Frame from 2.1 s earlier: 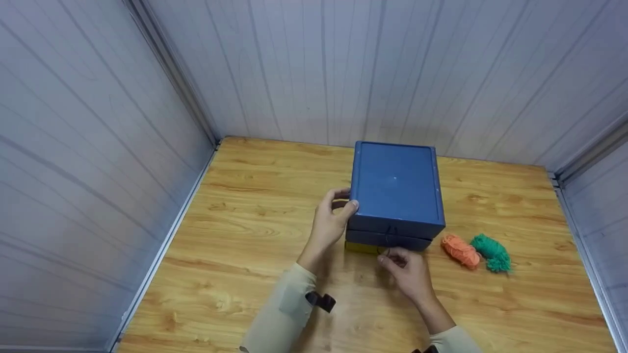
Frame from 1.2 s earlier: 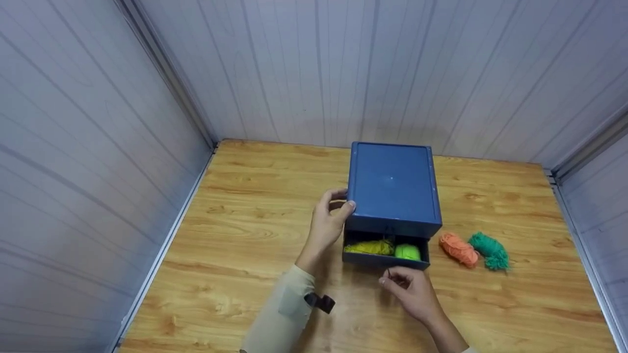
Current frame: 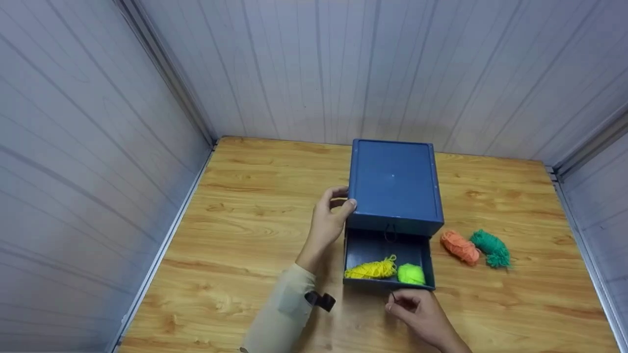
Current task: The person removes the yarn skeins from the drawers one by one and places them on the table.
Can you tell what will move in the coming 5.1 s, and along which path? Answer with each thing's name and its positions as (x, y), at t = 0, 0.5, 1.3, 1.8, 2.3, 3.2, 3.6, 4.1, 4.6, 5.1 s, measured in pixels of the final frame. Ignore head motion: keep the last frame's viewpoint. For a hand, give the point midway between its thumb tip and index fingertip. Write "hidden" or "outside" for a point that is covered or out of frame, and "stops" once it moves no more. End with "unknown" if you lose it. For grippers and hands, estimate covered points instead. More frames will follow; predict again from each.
yellow yarn skein: (373, 271) (372, 273) (372, 273) (372, 273) (372, 273) (368, 270) (368, 267) (371, 264) (381, 261) (400, 260)
right hand: (384, 303) (383, 306) (392, 286) (390, 271) (379, 266) (368, 266) (369, 263) (376, 261) (389, 260) (410, 259)

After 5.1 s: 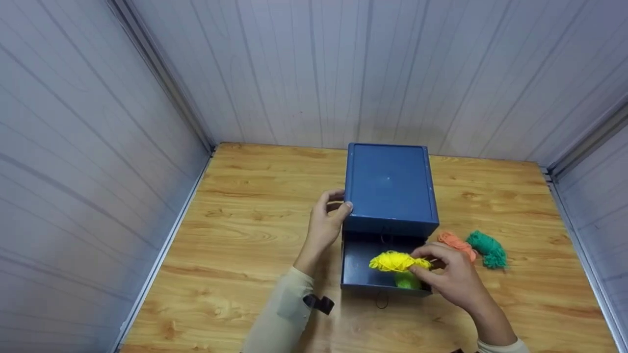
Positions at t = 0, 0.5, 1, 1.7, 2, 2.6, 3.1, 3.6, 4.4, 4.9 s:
yellow yarn skein: (396, 262) (419, 257) (440, 254) (454, 256) (453, 262) (452, 266) stops
right hand: (406, 260) (431, 256) (454, 254) (464, 257) (461, 262) (459, 265) (461, 266) (465, 257) (438, 251) (418, 256)

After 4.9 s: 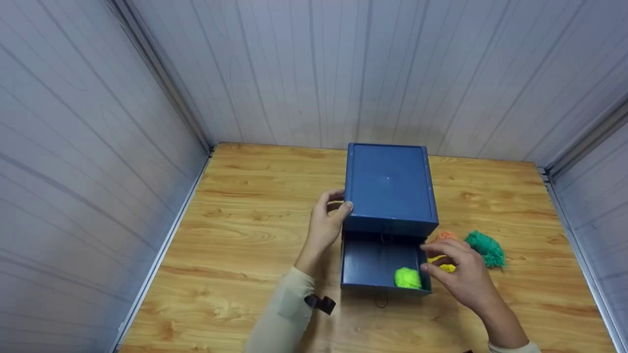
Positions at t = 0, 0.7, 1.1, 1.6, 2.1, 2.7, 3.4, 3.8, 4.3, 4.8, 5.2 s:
lime green yarn ball: (407, 278) (407, 278) (402, 278) (397, 278) (395, 277) (401, 268) (418, 260) (439, 257) (464, 257) (482, 262) (491, 270)
right hand: (418, 255) (402, 267) (396, 268) (387, 274) (387, 275) (393, 263) (416, 253) (439, 249) (466, 248) (485, 254) (492, 261)

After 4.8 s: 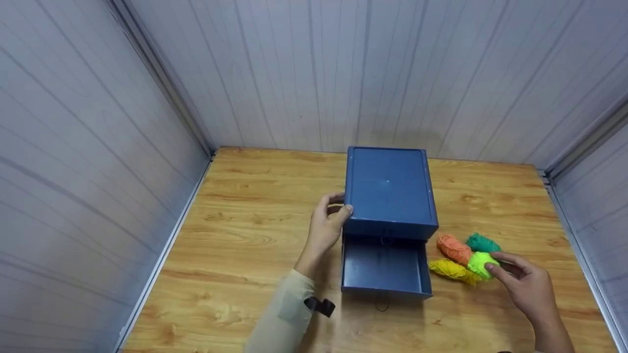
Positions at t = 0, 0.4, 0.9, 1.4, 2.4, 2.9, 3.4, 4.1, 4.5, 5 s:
lime green yarn ball: (483, 265) (492, 273) (495, 280) stops
right hand: (486, 257) (493, 264) (496, 271) (497, 270) (465, 260) (444, 270) (428, 282) (404, 303) (394, 307) (383, 313)

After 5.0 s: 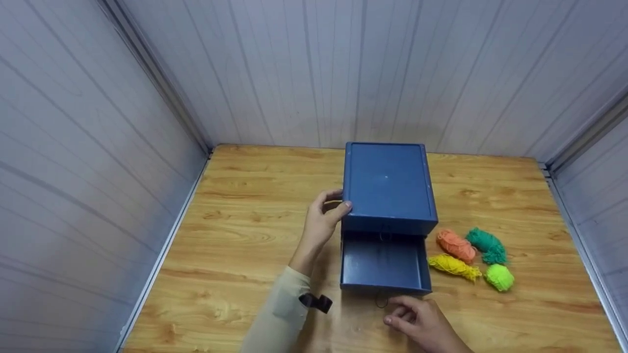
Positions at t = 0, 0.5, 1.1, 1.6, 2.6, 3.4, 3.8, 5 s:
blue plastic drawer: (385, 267) (386, 267) (385, 263) (385, 256) (384, 244) (384, 237) stops
right hand: (382, 310) (375, 304) (377, 297) (379, 285) (377, 260) (377, 251) (380, 257) (375, 264)

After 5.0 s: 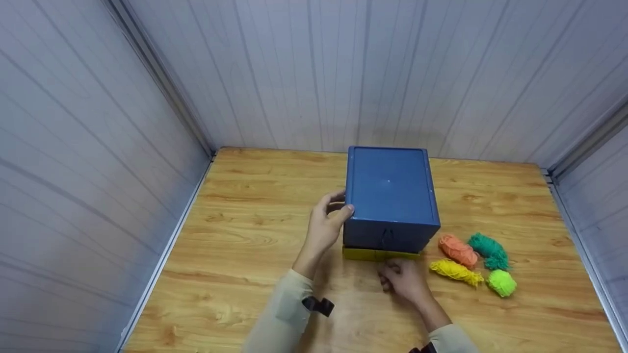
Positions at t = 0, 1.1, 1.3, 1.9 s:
yellow plastic drawer: (381, 255) (382, 271) (383, 275) (383, 277)
right hand: (377, 268) (378, 302) (380, 309) (381, 317)

